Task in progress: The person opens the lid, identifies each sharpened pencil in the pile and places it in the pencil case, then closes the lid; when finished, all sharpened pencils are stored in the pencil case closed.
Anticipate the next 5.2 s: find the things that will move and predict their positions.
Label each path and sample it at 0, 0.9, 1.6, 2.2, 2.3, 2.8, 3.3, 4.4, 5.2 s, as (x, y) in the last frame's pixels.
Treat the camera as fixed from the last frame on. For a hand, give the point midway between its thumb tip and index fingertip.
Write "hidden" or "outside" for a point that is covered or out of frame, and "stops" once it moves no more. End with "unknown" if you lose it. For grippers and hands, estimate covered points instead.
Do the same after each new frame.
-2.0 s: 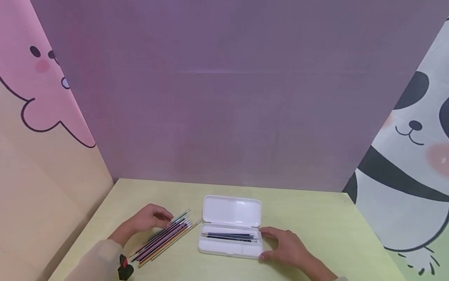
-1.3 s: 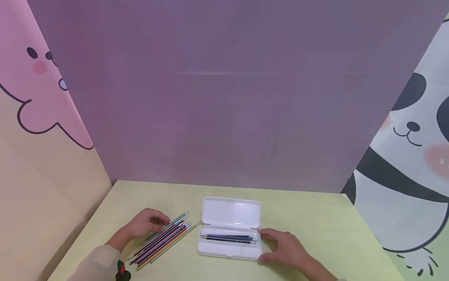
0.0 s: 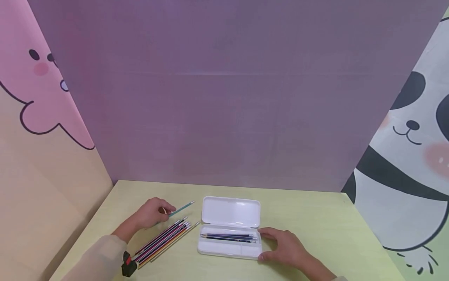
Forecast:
teal pencil: (171, 214) (230, 221) (230, 235) stops
left hand: (183, 211) (237, 219) (239, 231) (233, 229) (233, 229) (232, 227) (214, 215) (179, 227) (178, 225)

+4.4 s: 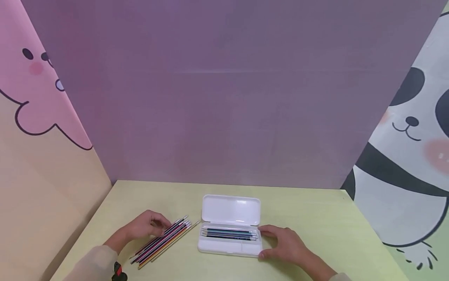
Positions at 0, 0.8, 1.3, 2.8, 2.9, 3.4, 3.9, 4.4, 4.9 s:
red pencil: (153, 240) (155, 235) (155, 232) (230, 227) (231, 228) (230, 235) stops
left hand: (179, 226) (177, 224) (176, 223) (247, 222) (246, 225) (246, 230) (245, 231) (234, 223) (193, 214)

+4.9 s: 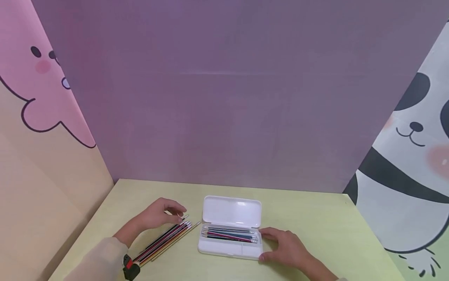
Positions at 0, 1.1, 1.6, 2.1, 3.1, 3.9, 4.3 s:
black pencil: (160, 237) (161, 235) (165, 229) (166, 224) (215, 218) (229, 236) (230, 238)
left hand: (194, 214) (178, 227) (178, 225) (179, 221) (223, 217) (238, 232) (238, 233)

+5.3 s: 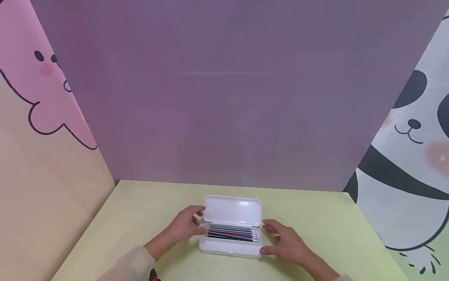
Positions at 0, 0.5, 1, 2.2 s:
left hand: (216, 216) (210, 225) stops

